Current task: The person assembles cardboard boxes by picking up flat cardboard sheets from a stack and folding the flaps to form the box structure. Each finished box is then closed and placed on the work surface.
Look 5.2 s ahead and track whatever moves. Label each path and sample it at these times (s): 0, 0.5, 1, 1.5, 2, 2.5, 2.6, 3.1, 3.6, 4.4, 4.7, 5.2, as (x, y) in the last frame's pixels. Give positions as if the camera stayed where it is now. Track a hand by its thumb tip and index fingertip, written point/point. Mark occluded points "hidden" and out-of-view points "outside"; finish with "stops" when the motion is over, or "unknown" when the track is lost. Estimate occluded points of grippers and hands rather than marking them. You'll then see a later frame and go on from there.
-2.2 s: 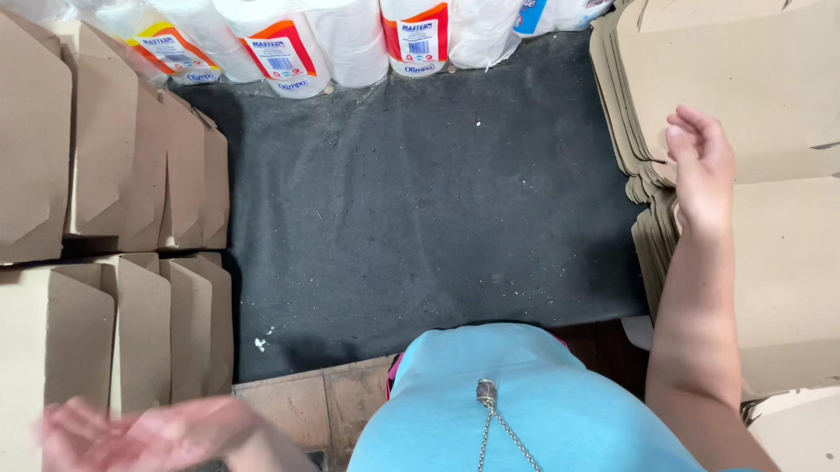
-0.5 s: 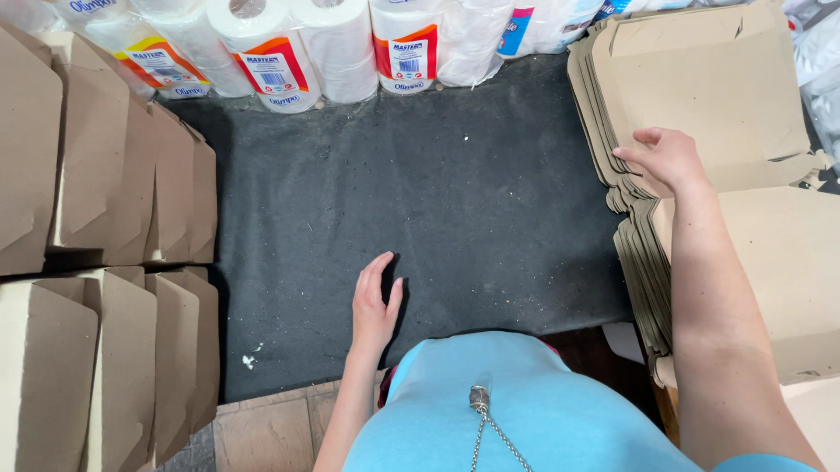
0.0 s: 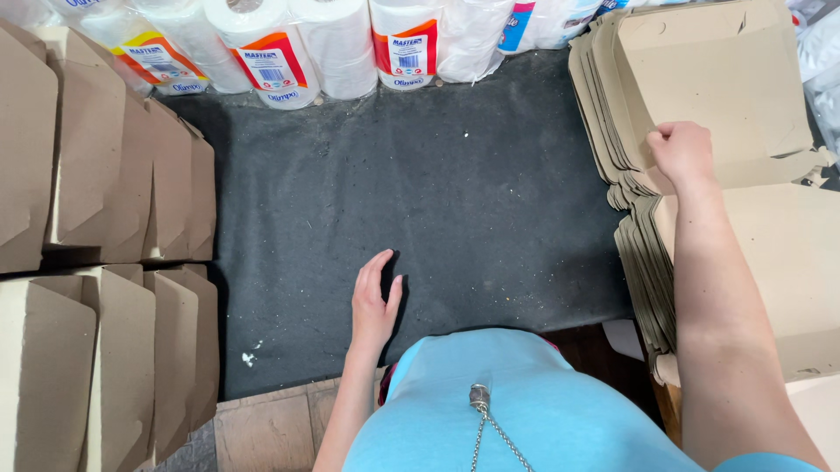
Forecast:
brown cardboard box blank: (738, 177) (774, 175) (787, 157) (606, 245) (585, 249) (591, 226) (595, 197) (454, 138) (443, 109) stops
left hand: (397, 278)/(391, 255) (393, 272)/(390, 249) (398, 271)/(396, 251) (386, 274)/(380, 244) (362, 203)/(381, 163) (403, 197)/(398, 212) (404, 213)/(395, 222) (452, 263)/(465, 255) (466, 256)/(472, 253) (466, 249)/(476, 238) stops
right hand: (659, 137)/(664, 153) (721, 127)/(713, 150) (735, 144)/(721, 160) (546, 294)/(528, 277) (828, 311)/outside (839, 257)/(827, 250) (823, 237)/(822, 209) (518, 23)/(511, 25) outside (538, 240)/(539, 231) (524, 233)/(524, 232) (509, 231)/(504, 213)

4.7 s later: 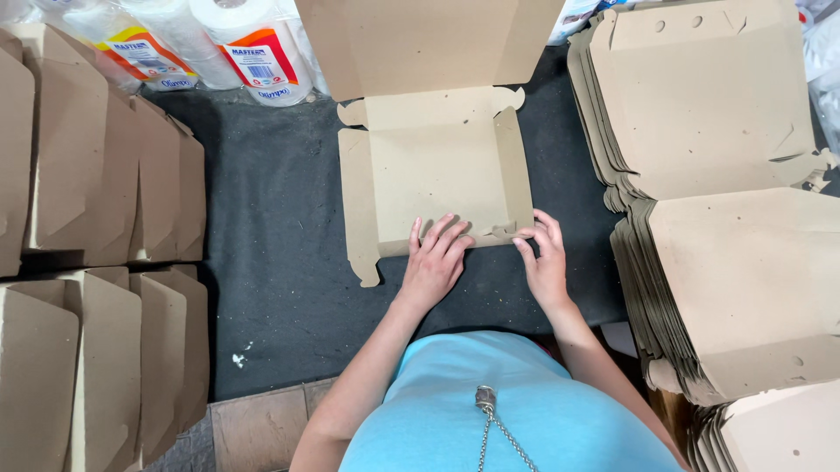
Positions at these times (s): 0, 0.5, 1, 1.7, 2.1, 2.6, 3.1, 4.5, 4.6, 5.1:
brown cardboard box blank: (433, 111) (433, 113) (432, 111) (432, 112) (430, 111) (431, 109) (430, 107) (513, 152) (509, 154) (495, 150)
left hand: (461, 253)/(472, 242) (462, 253)/(471, 242) (460, 254)/(472, 243) (356, 265)/(351, 259) (379, 252)/(373, 256) (374, 249)/(368, 254) (408, 253)/(397, 244) (419, 248)/(440, 225) (421, 248)/(445, 227) (424, 247)/(441, 219)
right hand: (519, 238)/(519, 237) (504, 235)/(499, 218) (500, 232)/(514, 198) (480, 240)/(508, 202) (478, 240)/(502, 204) (480, 239)/(500, 204) (486, 243)/(505, 203) (522, 237)/(533, 208) (522, 225)/(528, 204) (503, 210)/(500, 212)

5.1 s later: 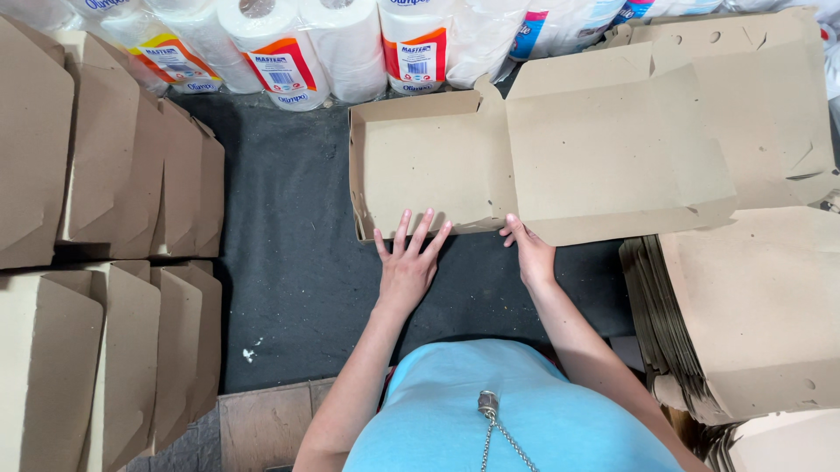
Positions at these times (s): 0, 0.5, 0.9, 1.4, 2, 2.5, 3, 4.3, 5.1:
brown cardboard box blank: (508, 160) (499, 157) (493, 155) (496, 154) (404, 198) (369, 199) (368, 191) (367, 188) (381, 192)
left hand: (433, 253)/(451, 227) (432, 254)/(450, 227) (432, 254)/(451, 227) (432, 252)/(445, 230) (317, 275)/(334, 270) (415, 296)/(422, 286) (428, 267)/(424, 249) (429, 268)/(426, 251) (420, 241)/(421, 237)
right hand: (513, 219)/(511, 221) (490, 222)/(494, 228) (476, 221)/(484, 237) (483, 219)/(491, 229) (604, 239)/(585, 228) (547, 246)/(550, 217) (546, 245)/(562, 219) (525, 225)/(530, 230) (543, 230)/(559, 201)

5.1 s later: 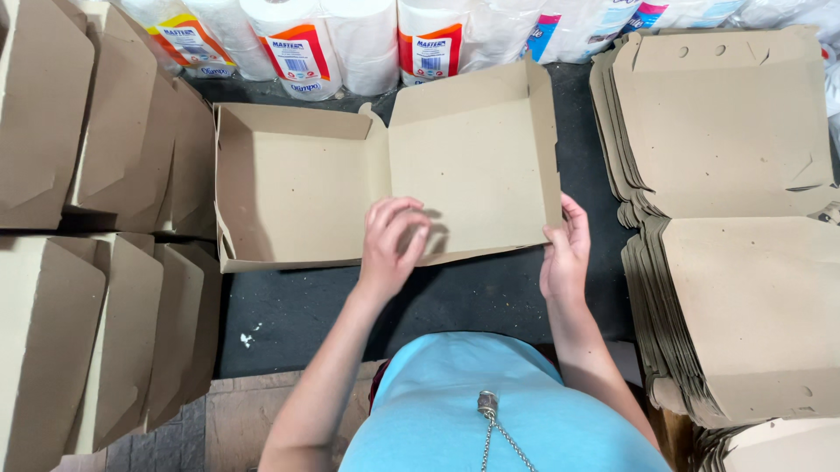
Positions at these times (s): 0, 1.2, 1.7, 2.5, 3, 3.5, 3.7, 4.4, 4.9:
brown cardboard box blank: (387, 181) (418, 101) (408, 159) (400, 167) (406, 162) (419, 165) (477, 171) (500, 165) (497, 163)
left hand: (425, 228)/(426, 225) (226, 59)/outside (346, 247)/(324, 222) (407, 267)/(416, 237) (439, 265)/(429, 231) (452, 284)/(446, 243) (457, 303)/(457, 264) (389, 257)/(398, 238) (337, 238)/(338, 239)
right hand: (546, 225)/(562, 198) (585, 237)/(582, 222) (493, 246)/(503, 220) (497, 224)/(501, 223) (491, 217)/(497, 218) (513, 211)/(520, 209) (576, 205)/(583, 203) (442, 265)/(434, 258) (454, 223)/(433, 226)

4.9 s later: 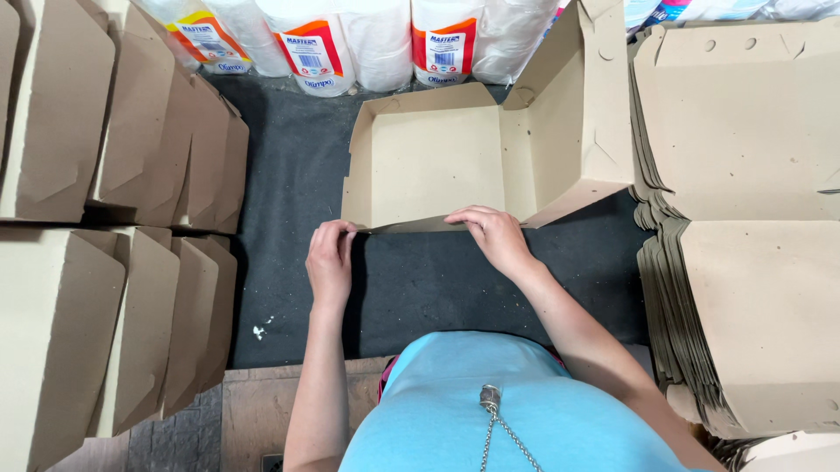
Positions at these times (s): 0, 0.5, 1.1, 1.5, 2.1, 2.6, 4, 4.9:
brown cardboard box blank: (514, 160) (514, 158) (512, 158) (515, 159) (460, 164) (493, 196) (469, 200) (66, 296)
left hand: (351, 233)/(353, 234) (357, 233)/(357, 234) (385, 225)/(380, 231) (386, 219)/(339, 198) (340, 127)/(294, 94) (423, 207)/(411, 130) (396, 248)/(386, 219) (40, 453)/outside
right hand: (469, 221)/(448, 223) (468, 217)/(448, 222) (465, 224)/(447, 231) (471, 225)/(454, 230) (613, 207)/(621, 193) (587, 235)/(574, 220) (531, 245)/(544, 228) (475, 251)/(464, 225)

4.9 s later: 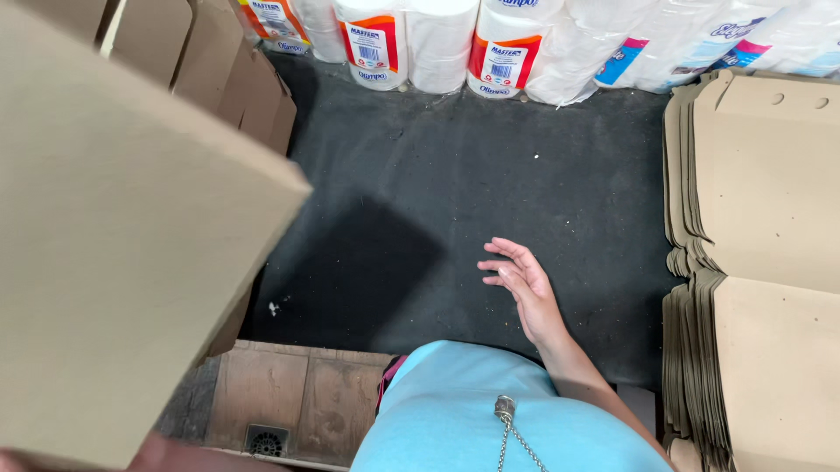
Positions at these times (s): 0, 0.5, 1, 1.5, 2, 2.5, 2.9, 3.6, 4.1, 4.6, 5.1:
brown cardboard box blank: (112, 249) (21, 262) (21, 262) hidden hidden hidden hidden hidden hidden hidden hidden
brown cardboard box blank: (781, 275) (781, 275) (781, 275) (781, 275) (829, 299) outside (741, 332) (680, 341) (665, 286) (562, 195) (541, 153)
right hand: (503, 269)/(496, 240) (522, 265)/(516, 242) (561, 270)/(557, 247) (758, 232)/(796, 209) (703, 218)/(727, 211) (767, 232)/(759, 240) (616, 342)/(604, 340) outside outside (624, 92)/(604, 79) (654, 294)/(630, 275)

